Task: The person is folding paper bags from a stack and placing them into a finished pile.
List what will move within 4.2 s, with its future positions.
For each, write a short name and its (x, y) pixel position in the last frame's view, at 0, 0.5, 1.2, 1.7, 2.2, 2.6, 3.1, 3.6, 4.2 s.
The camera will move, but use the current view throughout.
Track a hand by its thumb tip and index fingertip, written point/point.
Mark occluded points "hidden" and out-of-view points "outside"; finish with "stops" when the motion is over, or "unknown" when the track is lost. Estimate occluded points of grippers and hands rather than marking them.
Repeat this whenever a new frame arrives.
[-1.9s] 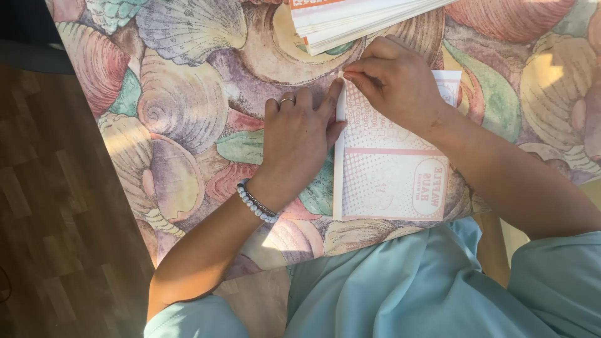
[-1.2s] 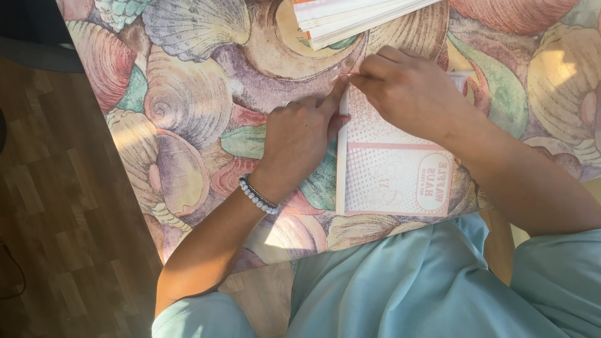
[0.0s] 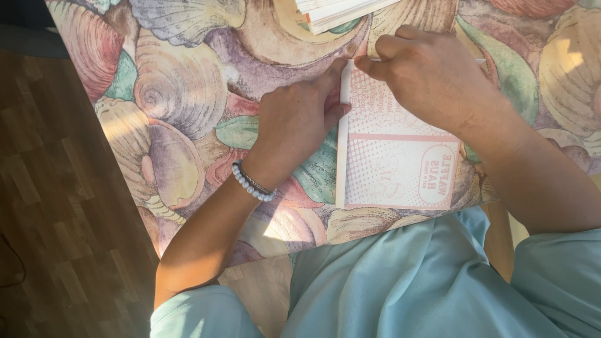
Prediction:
left hand: (346, 106)/(344, 56) (333, 100)/(365, 56) (328, 96)/(366, 59) (341, 95)/(382, 48) (357, 93)/(380, 54) (356, 90)/(390, 57) (360, 86)/(390, 61) (364, 89)/(390, 57) (376, 90)/(388, 54)
right hand: (394, 65)/(365, 66) (397, 62)/(392, 76) (470, 57)/(454, 65) (464, 75)/(434, 66) (465, 77)/(419, 64) (461, 74)/(417, 63) (456, 81)/(421, 67) (468, 74)/(457, 76) (459, 67)/(437, 54)

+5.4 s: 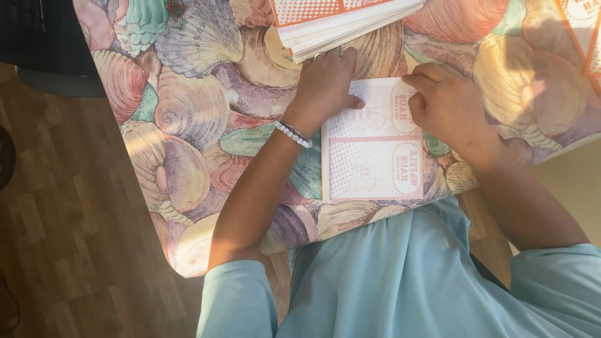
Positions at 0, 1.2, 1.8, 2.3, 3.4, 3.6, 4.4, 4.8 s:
orange and white Waffle Haus paper bag: (373, 138) (395, 90) (377, 103) (348, 54) (369, 66) (355, 71) (322, 88) (327, 74)
left hand: (361, 107)/(349, 69) (335, 91)/(335, 81) (323, 80)/(316, 71) (353, 49)/outside (343, 50)/(342, 40) (332, 42)/(331, 35) (311, 48)/(309, 59) (307, 43)/(305, 38)
right hand: (423, 93)/(406, 78) (420, 83)/(428, 64) (421, 87)/(420, 97) (330, 51)/(333, 29) (362, 56)/(378, 34) (364, 56)/outside (366, 84)/(374, 61) (379, 43)/(389, 26)

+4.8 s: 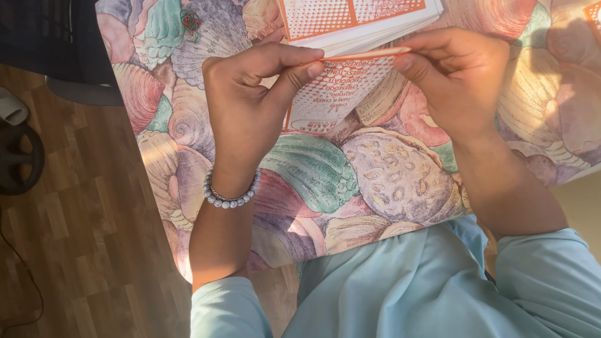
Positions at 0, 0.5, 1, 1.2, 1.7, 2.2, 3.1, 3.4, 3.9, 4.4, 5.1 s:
orange and white Waffle Haus paper bag: (340, 90) (352, 94) (377, 116) (385, 113) (376, 80) (397, 107) (396, 111) stops
left hand: (319, 62)/(318, 57) (332, 66)/(321, 61) (340, 68)/(340, 69) (352, 73)/(352, 81) (338, 81)/(330, 67) (340, 119)/(345, 95) (363, 150)/(370, 109) (363, 150)/(371, 108) (366, 150)/(375, 105) (363, 150)/(378, 104) (369, 151)/(380, 105)
right hand: (394, 58)/(405, 41) (416, 57)/(425, 51) (428, 56)/(439, 45) (408, 43)/(431, 35) (351, 94)/(366, 106) (376, 150)/(377, 146) (411, 141)/(396, 141) (416, 141)/(409, 140) (422, 139)/(411, 139) (420, 142)/(412, 138) (410, 139)/(405, 128)

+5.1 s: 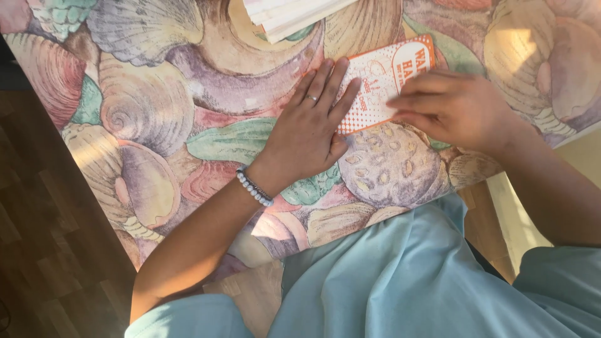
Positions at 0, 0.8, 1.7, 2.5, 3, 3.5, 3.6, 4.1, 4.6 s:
orange and white Waffle Haus paper bag: (377, 86) (382, 85) (384, 83) (375, 89) (380, 87) (381, 99) (383, 104) (538, 20) outside
left hand: (349, 134)/(360, 79) (349, 128)/(359, 76) (347, 125)/(365, 73) (362, 128)/(364, 70) (357, 128)/(366, 72) (360, 74)/(349, 55) (361, 73)/(351, 68) (453, 22)/(424, 44) (504, 4)/(479, 21)
right hand: (395, 118)/(389, 105) (412, 109)/(405, 112) (408, 110)/(407, 110) (403, 50)/(396, 60) (410, 115)/(392, 112) (413, 118)/(399, 113) (408, 121)/(402, 115) (530, 65)/outside (557, 58)/(600, 19)

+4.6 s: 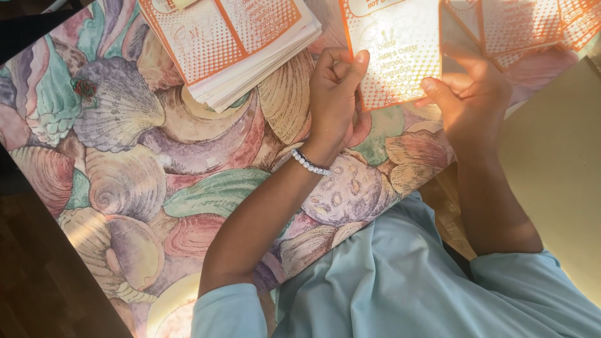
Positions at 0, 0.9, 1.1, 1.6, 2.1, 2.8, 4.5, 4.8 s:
orange and white Waffle Haus paper bag: (394, 45) (459, 22) stops
bunch of unfolded printed paper sheets: hidden (223, 30) (224, 29) (217, 46) (200, 54) (202, 55) hidden (154, 32)
small cream block with barcode label: (183, 3) hidden hidden hidden hidden hidden (162, 8) (158, 17)
left hand: (363, 55)/(354, 68) (227, 79)/(219, 69) (214, 76)/(204, 65) (204, 98)/(195, 88) (191, 77)/(183, 74) (192, 77)/(189, 79) unknown
right hand: (426, 78)/(442, 47) (238, 89)/(219, 57) (233, 86)/(219, 71) (230, 43)/(241, 55) (208, 78)/(209, 70) (209, 74)/(213, 62) (217, 9)/outside unknown

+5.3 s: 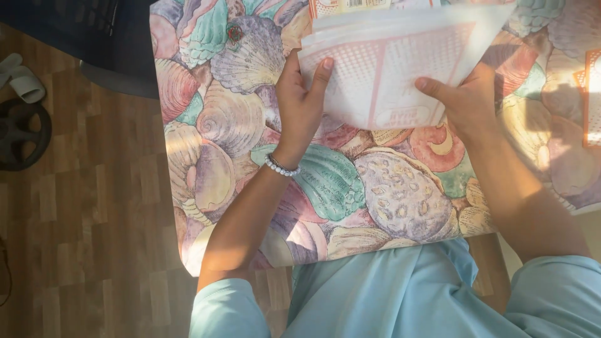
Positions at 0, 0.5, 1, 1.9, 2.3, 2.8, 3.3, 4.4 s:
left hand: (329, 62)/(322, 57) (326, 74)/(325, 75) (324, 83)/(327, 88) (328, 92)/(328, 89) (329, 93)/(332, 97) (342, 85)/(340, 75) (335, 89)/(333, 92) (342, 95)/(339, 92)
right hand: (420, 79)/(428, 55) (428, 76)/(436, 62) (428, 76)/(442, 59) (425, 85)/(439, 63) (424, 84)/(443, 59) (427, 77)/(447, 60) (422, 82)/(438, 67) (426, 80)/(441, 73)

